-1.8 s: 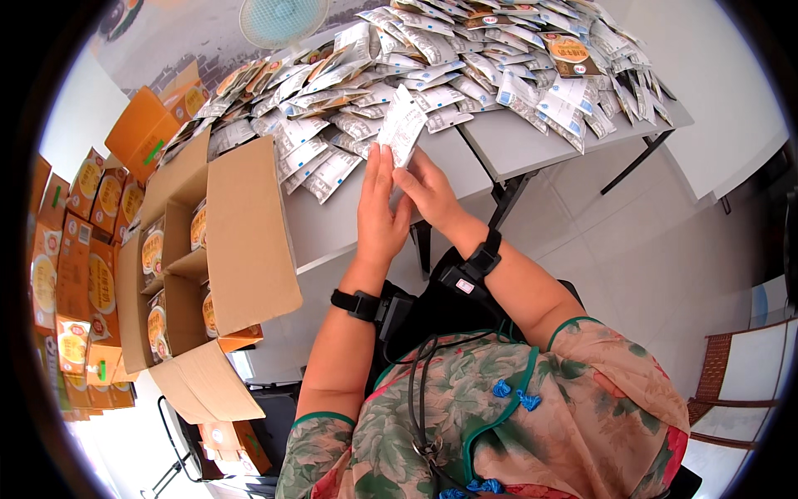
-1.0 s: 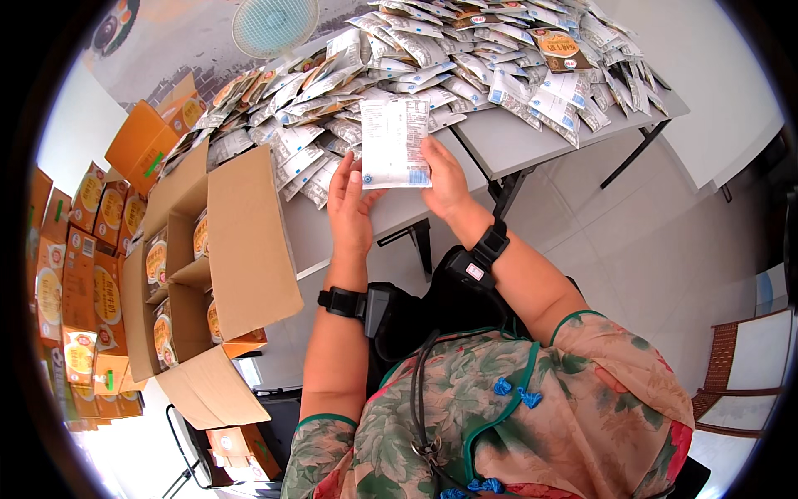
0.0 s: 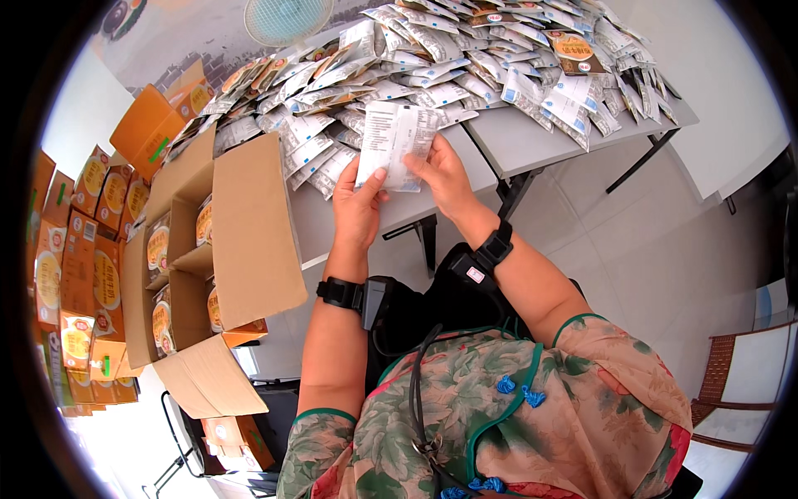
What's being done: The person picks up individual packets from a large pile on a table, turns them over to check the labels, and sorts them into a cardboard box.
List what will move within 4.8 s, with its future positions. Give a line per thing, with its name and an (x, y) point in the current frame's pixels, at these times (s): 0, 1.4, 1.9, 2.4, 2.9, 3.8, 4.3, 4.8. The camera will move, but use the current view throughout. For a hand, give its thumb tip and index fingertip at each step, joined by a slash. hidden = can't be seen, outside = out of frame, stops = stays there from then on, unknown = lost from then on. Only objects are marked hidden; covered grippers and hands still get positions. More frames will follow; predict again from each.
dark brown chocolate milk packet with white back: (397, 146) (384, 144) (385, 140) (405, 139) (430, 191) (180, 208) (212, 202) (198, 203)
left hand: (379, 170)/(373, 153) (348, 162)/(349, 158) (359, 163)/(360, 156) (358, 160)/(403, 162) (395, 208)/(415, 188) (165, 213)/(168, 208) (199, 210)/(200, 207) (192, 221)/(192, 225)
right hand: (408, 156)/(407, 135) (421, 145)/(405, 141) (419, 143)/(408, 136) (441, 135)/(426, 129) (448, 132)/(413, 135) (426, 139)/(406, 143) (427, 139)/(407, 144) (412, 141)/(390, 150)

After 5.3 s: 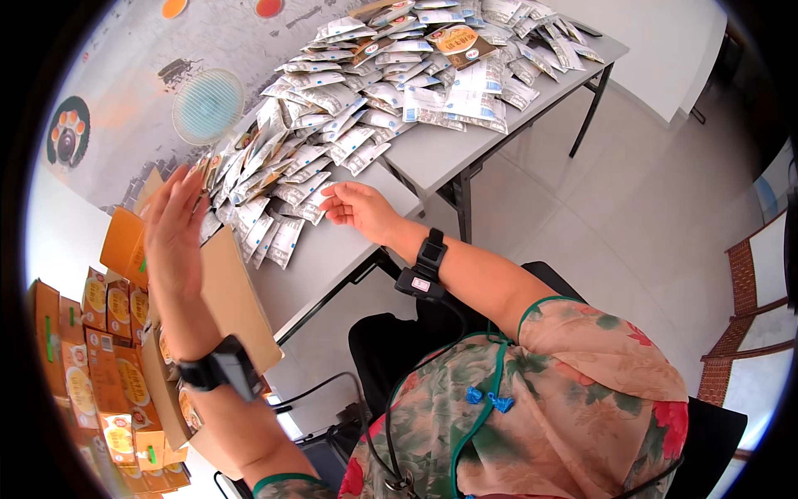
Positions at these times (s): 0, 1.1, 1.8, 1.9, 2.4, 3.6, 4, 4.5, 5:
brown and orange walnut milk packet with white back: (431, 109) (428, 105) (388, 141) (367, 163) (319, 221) (314, 201) (307, 206) stops
left hand: (174, 187)/(185, 169) (290, 241)/(305, 220) (290, 240)/(305, 221) (292, 239)/(309, 220) (285, 238)/(313, 219) (322, 229)/(321, 218) (303, 233)/(299, 225) (293, 235)/(295, 226) (279, 239)/(300, 223)
right hand: (341, 186)/(326, 195) (421, 108)/(412, 117) (385, 145)/(378, 152) (366, 168)/(364, 176) (333, 234)/(327, 231) (336, 191)/(331, 198) (338, 196)/(334, 200) (340, 193)/(332, 201) (348, 182)/(332, 196)

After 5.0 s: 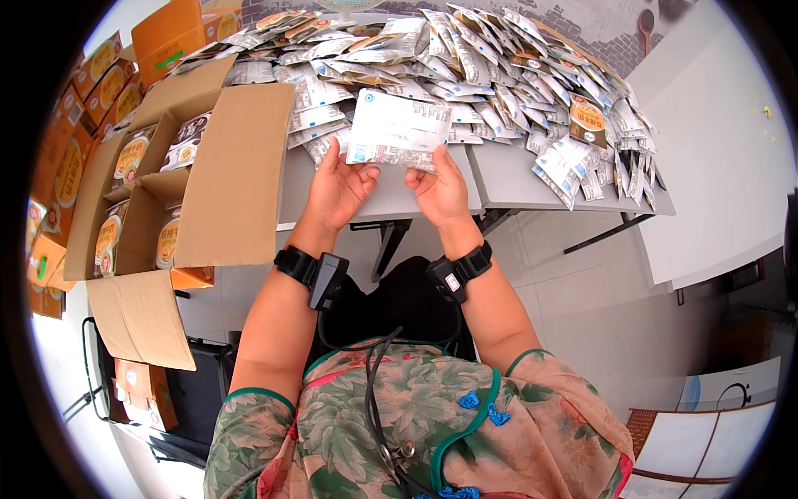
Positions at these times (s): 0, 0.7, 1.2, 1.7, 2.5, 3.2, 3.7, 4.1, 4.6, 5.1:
brown and orange walnut milk packet with white back: (399, 130) (377, 146) (387, 147) (386, 142) (388, 148) (199, 118) (176, 131) (192, 134) stops
left hand: (337, 139)/(369, 141) (360, 153)/(391, 156) (370, 152)/(364, 124) (376, 155)/(360, 128) (392, 159)/(383, 140) (188, 133)/(201, 106) (171, 123)/(171, 120) (184, 139)/(182, 137) (178, 146)/(177, 132) (250, 57)/(253, 46)
right hand: (446, 145)/(419, 143) (415, 150)/(409, 131) (423, 151)/(413, 129) (403, 156)/(399, 140) (427, 148)/(413, 138) (436, 147)/(415, 141) (429, 146)/(408, 143) (428, 147)/(408, 143) (425, 148)/(405, 145) (408, 148)/(390, 145)

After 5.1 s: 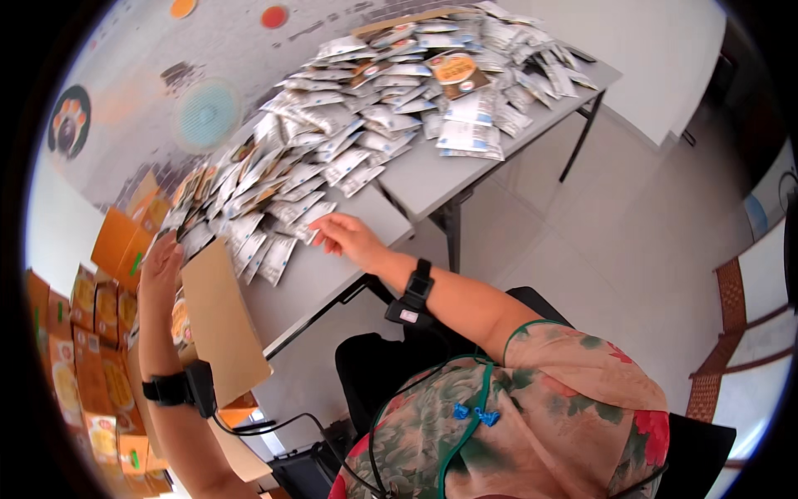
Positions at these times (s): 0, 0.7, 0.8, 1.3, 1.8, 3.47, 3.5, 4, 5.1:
brown and orange walnut milk packet with white back: (458, 72) (458, 72) (458, 72) (458, 70) (442, 96) (303, 226) (303, 226) (312, 219) (304, 226)
left hand: (177, 248)/(175, 235) (299, 249)/(307, 235) (293, 252)/(304, 236) (292, 254)/(307, 237) (292, 253)/(307, 235) (315, 248)/(310, 234) (316, 247)/(311, 234) (300, 244)/(331, 237) (297, 250)/(292, 234)
right hand: (324, 225)/(312, 230) (476, 90)/(473, 93) (478, 87)/(475, 91) (465, 74)/(464, 79) (473, 94)/(468, 99) (326, 218)/(319, 217) (326, 218)/(319, 217) (338, 206)/(328, 204) (326, 251)/(317, 233)

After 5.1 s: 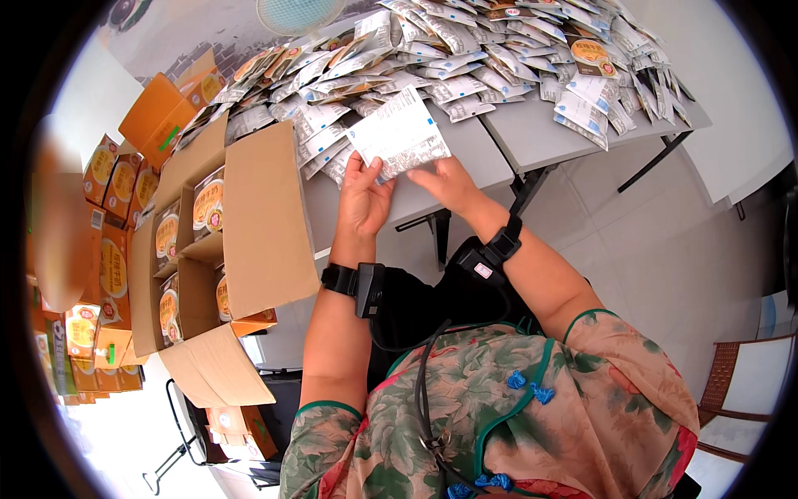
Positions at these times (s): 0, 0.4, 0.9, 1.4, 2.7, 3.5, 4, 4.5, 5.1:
brown and orange walnut milk packet with white back: (398, 135) (392, 129) (394, 133) (395, 136) (411, 118) (410, 117) (416, 114) (412, 117) (398, 136)
left hand: (377, 158)/(373, 140) (378, 158)/(364, 137) (363, 154)/(366, 138) (360, 152)/(370, 139) (379, 153)/(394, 150) (375, 154)/(391, 160) (379, 155)/(386, 156) (364, 153)/(392, 153) (376, 160)/(401, 147)
right hand: (410, 169)/(404, 148) (417, 143)/(411, 135) (435, 129)/(419, 142) (444, 122)/(418, 134) (463, 117)/(430, 124) (463, 118)/(428, 124) (468, 115)/(434, 121) (467, 117)/(430, 122) (436, 136)/(419, 128)

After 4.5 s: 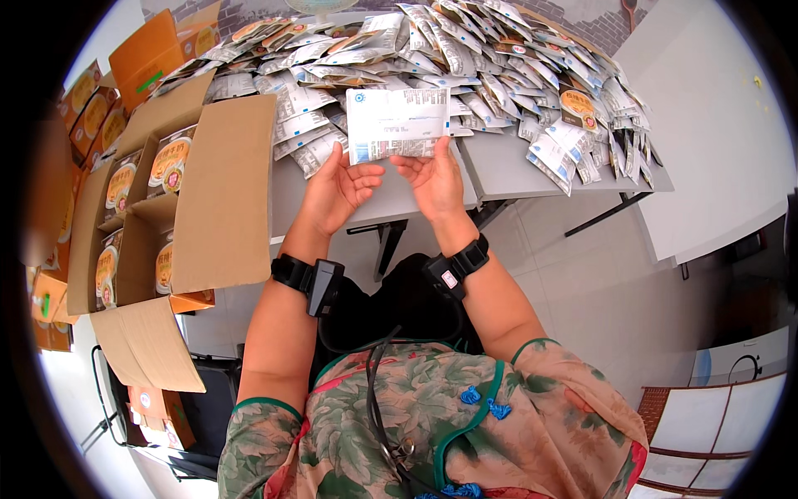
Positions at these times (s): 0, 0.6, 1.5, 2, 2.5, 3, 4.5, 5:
brown and orange walnut milk packet with white back: (398, 124) (379, 139) (383, 134) (385, 157) (334, 251) (129, 258) hidden hidden
left hand: (340, 147)/(368, 154) (351, 157)/(379, 150) (353, 156)/(348, 130) (369, 162)/(374, 146) (300, 254)/(317, 218) (114, 250)/(116, 239) (149, 134)/(164, 117) (381, 110)/(392, 113)
right hand: (450, 137)/(413, 133) (418, 147)/(401, 136) (403, 149)/(392, 142) (430, 141)/(396, 141) (439, 137)/(404, 139) (434, 134)/(400, 138) (410, 138)/(380, 143) (547, 108)/(539, 106)

